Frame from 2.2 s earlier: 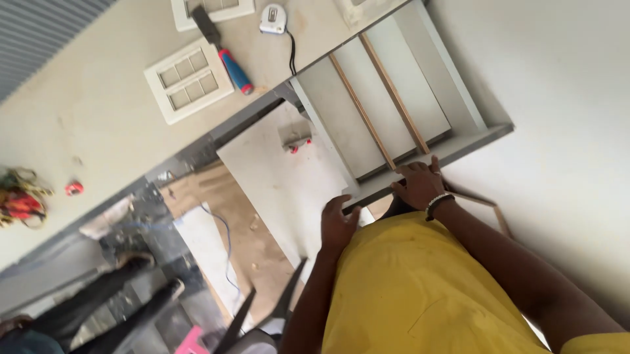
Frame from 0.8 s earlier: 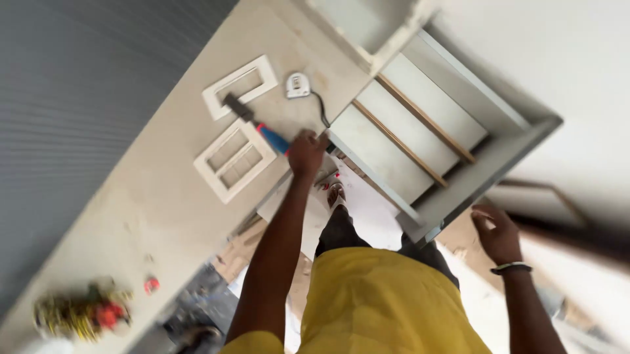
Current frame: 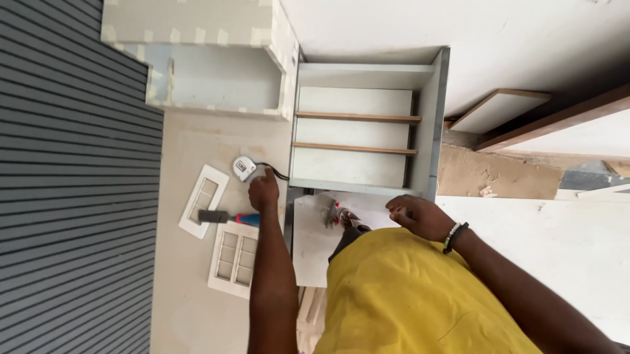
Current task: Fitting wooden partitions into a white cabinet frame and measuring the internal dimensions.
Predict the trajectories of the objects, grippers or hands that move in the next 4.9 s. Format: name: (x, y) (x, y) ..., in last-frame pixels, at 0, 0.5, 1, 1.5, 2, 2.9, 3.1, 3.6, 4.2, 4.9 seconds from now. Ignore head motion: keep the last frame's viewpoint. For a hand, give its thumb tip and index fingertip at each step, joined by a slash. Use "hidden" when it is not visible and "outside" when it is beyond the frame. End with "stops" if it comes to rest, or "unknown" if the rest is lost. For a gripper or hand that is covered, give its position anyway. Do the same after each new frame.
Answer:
white and blue tape measure: (243, 167) (235, 169) (381, 215) (389, 241) (435, 240) (394, 252) (357, 253) (332, 250) (332, 243) (325, 235)
left hand: (270, 170)/(270, 181) (266, 176)/(266, 182) (377, 240)/(377, 243) (395, 253)/(389, 260) (434, 238)/(421, 229) (397, 247)/(401, 243) (358, 243)/(363, 239) (328, 238)/(331, 234) (328, 230)/(333, 227) (329, 230)/(333, 226)
right hand: (393, 217)/(391, 209) (400, 213)/(398, 206) (409, 193)/(384, 201) (382, 231)/(373, 237) (445, 244)/(430, 229) (405, 234)/(402, 234) (370, 248)/(367, 246) (369, 203)/(366, 205) (385, 139)/(383, 118) (400, 134)/(406, 133)

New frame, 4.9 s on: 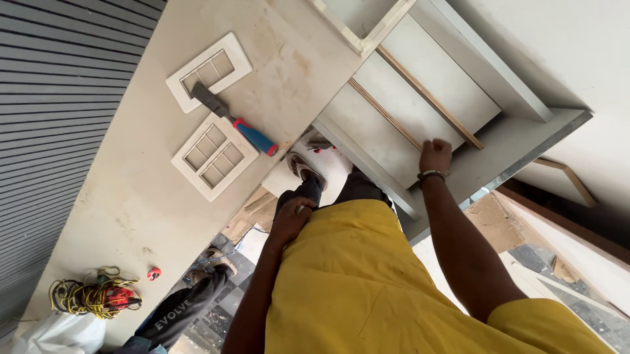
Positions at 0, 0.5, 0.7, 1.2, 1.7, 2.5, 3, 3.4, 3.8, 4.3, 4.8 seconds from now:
white and blue tape measure: (300, 209) (299, 213) (295, 216) (297, 214) (299, 210) (293, 201) (289, 199) (294, 189) (293, 191) (295, 200) (297, 209)
white rectangular panel: (376, 134) (376, 134) (376, 134) (376, 132) (377, 139) (376, 140) (370, 132) (329, 101) (299, 78) (272, 71) (263, 73)
left hand: (308, 210)/(312, 205) (307, 214)/(309, 209) (304, 216)/(307, 210) (305, 215)/(307, 209) (307, 213)/(310, 206) (301, 203)/(303, 199) (296, 201)/(299, 196) (302, 192)/(305, 188) (302, 194)/(305, 189) (301, 208)/(304, 203) (307, 209)/(309, 203)
right hand: (423, 142)/(429, 143) (416, 161)/(415, 171) (414, 152)/(422, 164) (408, 156)/(416, 167) (412, 166)/(417, 175) (419, 158)/(420, 159) (414, 125)/(417, 141) unknown

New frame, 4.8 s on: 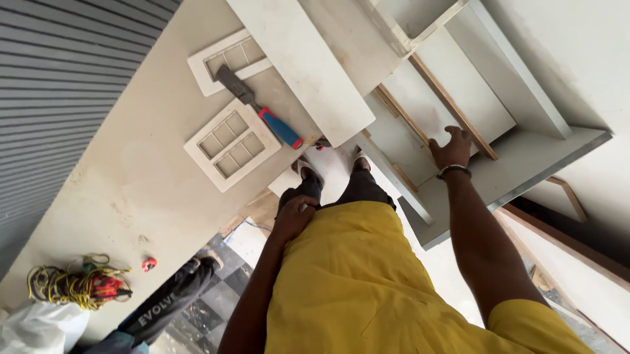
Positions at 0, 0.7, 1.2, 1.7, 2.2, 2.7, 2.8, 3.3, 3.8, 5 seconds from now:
white and blue tape measure: (301, 207) (312, 208) (312, 203) (307, 211) (310, 212) (325, 185) (326, 178) (198, 235) (102, 335) outside
pair of brown plywood strips: (433, 116) (421, 116) (458, 91) (463, 92) (443, 112) (433, 177) (407, 201) (125, 276) outside outside
left hand: (312, 209)/(314, 204) (320, 209)/(321, 203) (321, 205)/(322, 200) (315, 211)/(316, 205) (319, 214)/(320, 207) (340, 187)/(344, 184) (343, 181)/(347, 177) (206, 223)/(207, 216) (117, 320)/(81, 320) outside
right hand: (429, 144)/(446, 131) (427, 137)/(431, 123) (458, 119)/(463, 112) (457, 117)/(478, 95) (441, 129)/(456, 120) (453, 185)/(449, 173) (434, 199)/(430, 185) (249, 222)/(248, 211) (168, 265)/(143, 249) (303, 152)/(304, 144)

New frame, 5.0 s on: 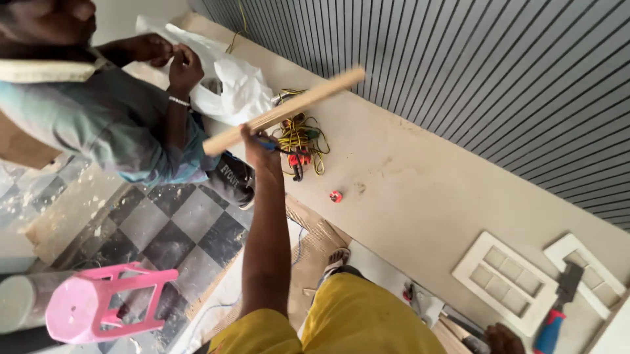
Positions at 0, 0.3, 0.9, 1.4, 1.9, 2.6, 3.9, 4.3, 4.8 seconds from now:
white and blue tape measure: (265, 144) (260, 149) (248, 180) (434, 278) outside outside outside outside outside
pair of brown plywood strips: (285, 110) (264, 101) (271, 134) hidden hidden hidden outside stops
left hand: (243, 126)/(253, 129) (236, 138)/(250, 138) (295, 150)/(302, 157) (434, 282)/(442, 273) outside outside outside outside outside
right hand: (490, 327)/(494, 323) (467, 341)/(472, 340) outside/(444, 348) outside outside outside outside outside outside

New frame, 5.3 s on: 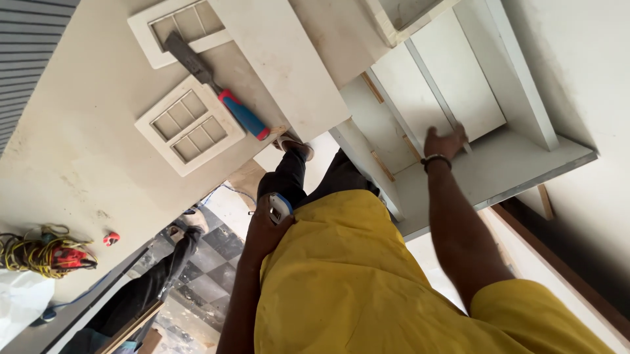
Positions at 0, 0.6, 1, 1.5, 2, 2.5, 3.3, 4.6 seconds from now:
white and blue tape measure: (280, 207) (281, 206) (282, 207) (284, 205) (285, 206) (284, 206) (286, 200) (295, 205)
right hand: (430, 133)/(456, 127) (443, 136)/(438, 146) (443, 140)/(445, 147) (440, 141)/(451, 147) (435, 136)/(446, 147) (437, 139)/(447, 147) (438, 142)/(451, 153) (438, 126)/(441, 129)

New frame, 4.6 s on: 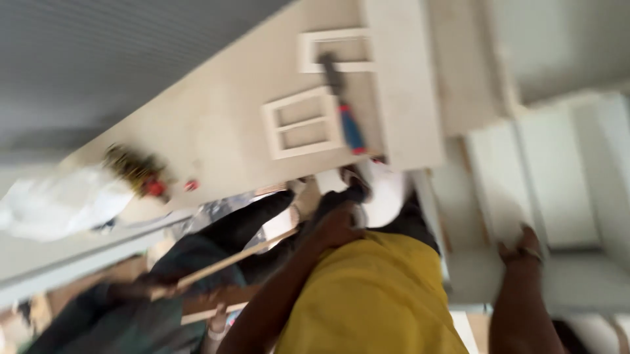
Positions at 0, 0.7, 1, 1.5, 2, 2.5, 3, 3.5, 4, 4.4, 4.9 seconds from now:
white and blue tape measure: (356, 216) (348, 201) (356, 205) (396, 212) (363, 197) (370, 172) (425, 59) (419, 67) (422, 66) stops
white rectangular panel: (404, 74) (404, 74) (404, 74) (404, 74) (419, 70) (511, 301) (458, 218) (453, 194) (445, 182) stops
left hand: (358, 219)/(347, 190) (352, 218)/(352, 188) (362, 221)/(361, 191) (394, 226)/(402, 202) (366, 202)/(369, 194) (373, 172)/(378, 168) (437, 75)/(425, 42) (435, 80)/(420, 45) (438, 74)/(420, 43) (440, 77)/(423, 44) (439, 80)/(423, 48)
right hand: (520, 211)/(520, 217) (512, 215)/(510, 221) (513, 209)/(529, 222) (424, 183)/(420, 173) (426, 132)/(419, 140) (496, 338)/(531, 350) (482, 269)/(463, 278) (459, 240)/(451, 240) (443, 218)/(455, 239) (441, 218)/(452, 240) (437, 215)/(449, 236)

